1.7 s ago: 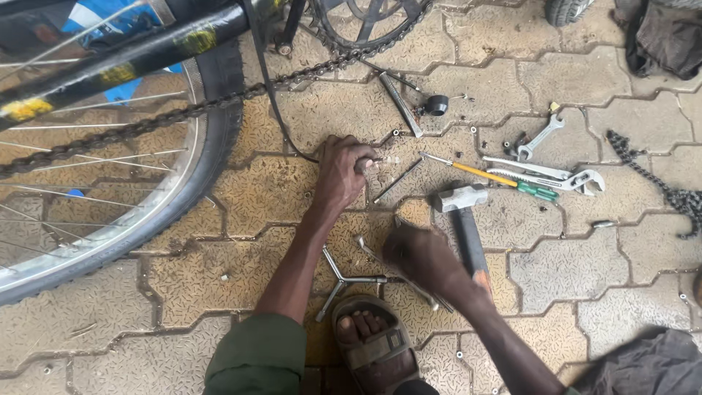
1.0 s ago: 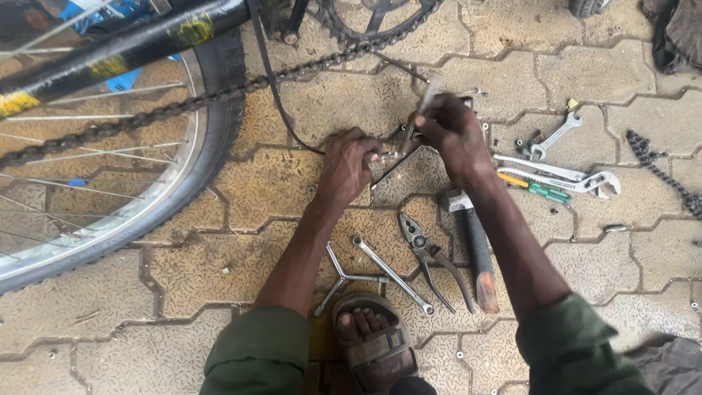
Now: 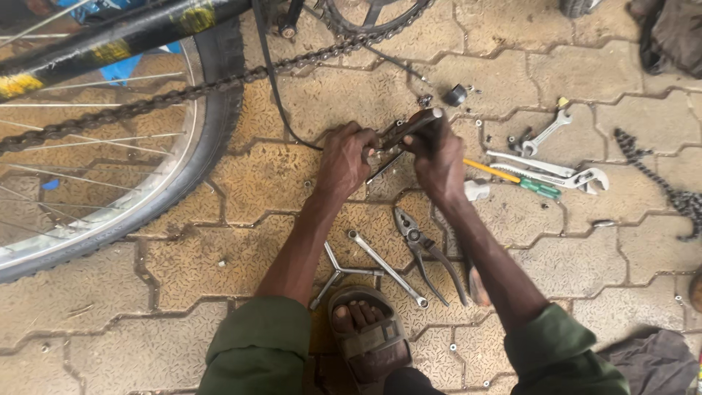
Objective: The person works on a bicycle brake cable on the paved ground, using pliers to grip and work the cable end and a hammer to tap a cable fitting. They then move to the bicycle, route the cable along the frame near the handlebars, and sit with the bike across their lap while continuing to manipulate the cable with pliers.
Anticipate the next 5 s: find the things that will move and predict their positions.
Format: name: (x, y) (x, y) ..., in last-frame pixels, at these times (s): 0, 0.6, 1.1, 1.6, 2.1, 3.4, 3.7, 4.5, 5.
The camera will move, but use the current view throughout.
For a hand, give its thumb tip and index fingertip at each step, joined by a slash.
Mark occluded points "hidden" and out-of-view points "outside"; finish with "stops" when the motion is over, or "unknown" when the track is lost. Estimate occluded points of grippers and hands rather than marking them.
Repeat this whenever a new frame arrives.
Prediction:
hammer with black handle: (469, 217) (469, 217) (466, 224) (474, 218) (449, 170) (459, 236) (455, 241) (455, 241) hidden
steel chisel: (411, 127) (406, 129) (396, 127) (400, 138) (392, 139) (395, 87) stops
long black brake cable: (275, 94) (279, 95) (277, 93) (277, 94) (277, 92) (272, 88) (272, 90) outside hidden
left hand: (355, 160)/(373, 146) (395, 152)/(394, 135) (387, 137)/(385, 136) (394, 151)/(386, 139) (391, 142)/(389, 139) (375, 154)/(376, 145) (400, 156)/(404, 150) (435, 160)/(433, 133) outside
right hand: (417, 135)/(421, 115) (409, 136)/(407, 127) (451, 172)/(457, 158) (464, 208)/(466, 201) (450, 166)/(451, 158) (453, 215)/(462, 222) (444, 193)/(443, 183) (455, 176)/(454, 164) (500, 117)/(496, 97)

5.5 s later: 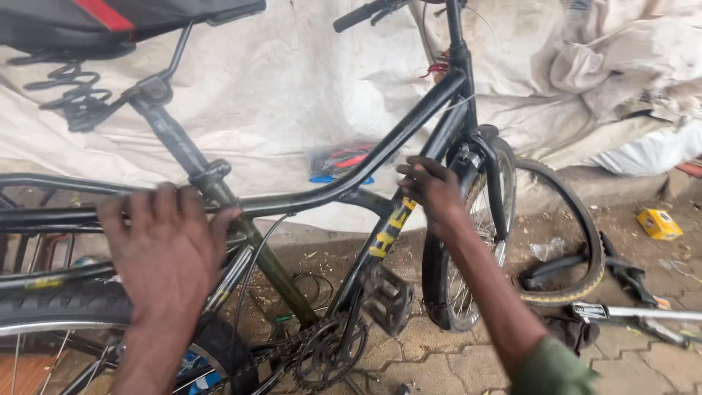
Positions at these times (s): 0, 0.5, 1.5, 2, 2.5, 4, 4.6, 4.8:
long black brake cable: (259, 247) (259, 247) (259, 247) (259, 247) (259, 247) (259, 247) (259, 247) (488, 87)
black Hero bicycle: (296, 219) (295, 225) (307, 223) (281, 230) (287, 228) (304, 211) stops
left hand: (220, 202)/(175, 186) (217, 210)/(190, 206) (220, 206)/(195, 206) (201, 217)/(171, 216) (198, 214)/(176, 210) (200, 226)/(169, 215) stops
right hand: (414, 167)/(406, 161) (400, 156)/(396, 149) (417, 136)/(410, 132) (417, 142)/(409, 136) (408, 152)/(406, 142) (532, 6)/outside (549, 47)/(590, 24) (549, 49)/(535, 57)

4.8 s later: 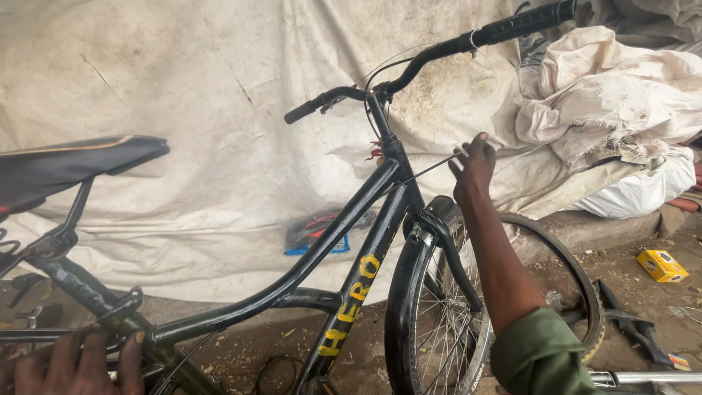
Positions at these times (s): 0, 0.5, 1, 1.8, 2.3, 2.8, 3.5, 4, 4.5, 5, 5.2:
long black brake cable: (430, 169) (444, 182) (468, 172) (460, 157) (450, 142) (435, 131) (424, 128) (418, 133) (193, 349) (416, 129) (413, 125)
left hand: (127, 348)/(93, 342) (389, 244)/(384, 222) (443, 181)/(461, 178) (456, 167)/(458, 163) (442, 150)/(441, 153) (425, 141)/(423, 138) (420, 152)/(419, 143) (429, 149)/(424, 143) unknown
right hand: (483, 130)/(476, 134) (492, 161)/(486, 156) (522, 160)/(514, 145) (496, 151)/(479, 139) (479, 109)/(467, 92) (446, 103)/(438, 99) (431, 110)/(426, 113) (425, 108)/(425, 107) (392, 140)/(392, 135) (429, 115)/(429, 111) (419, 130)/(413, 125)

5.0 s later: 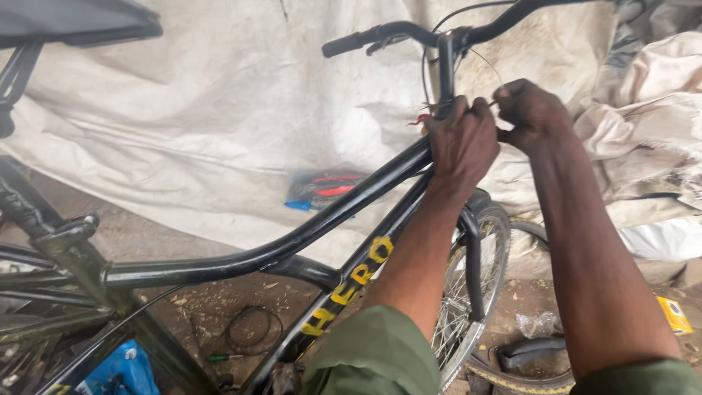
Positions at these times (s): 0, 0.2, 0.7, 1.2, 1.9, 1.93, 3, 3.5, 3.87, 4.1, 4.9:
long black brake cable: (493, 103) (491, 95) (503, 119) (523, 178) (501, 174) (501, 174) (154, 303) (135, 303) (135, 303) (135, 303) (75, 372)
left hand: (483, 127)/(482, 114) (478, 130)/(477, 107) (466, 136)/(472, 111) (494, 93)/(504, 78) (485, 81)/(472, 91) (484, 81)/(471, 91) (479, 116)/(503, 50) outside outside outside outside
right hand: (496, 91)/(497, 86) (480, 107)/(476, 98) (530, 45)/(520, 44) (510, 110)/(502, 94) (500, 98)/(496, 97) (501, 97)/(497, 97) (434, 174)/(462, 145) unknown

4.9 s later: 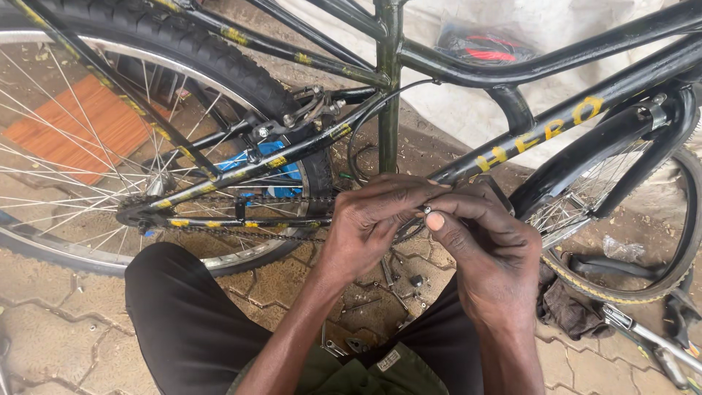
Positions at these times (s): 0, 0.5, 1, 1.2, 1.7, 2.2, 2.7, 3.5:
metal pliers with dark handles: hidden (358, 343) (358, 343) (358, 343) (382, 315) (404, 290) (399, 302) (398, 284)
long black brake cable: (362, 121) (352, 127) (338, 162) (355, 179) (335, 158) (343, 141) (344, 134) (345, 134)
left hand: (401, 214)/(434, 184) (399, 218)/(436, 185) (399, 215)/(403, 203) (401, 223)/(400, 213) (387, 216)/(393, 209) (385, 224)/(388, 215) (394, 205)/(402, 196) (392, 205)/(395, 192)
right hand: (431, 226)/(437, 205) (443, 220)/(442, 201) (402, 280)/(400, 274) (390, 326)/(388, 320) (353, 343)/(357, 337) (407, 272)/(385, 273) (397, 325)/(387, 300) (394, 317)/(390, 290)

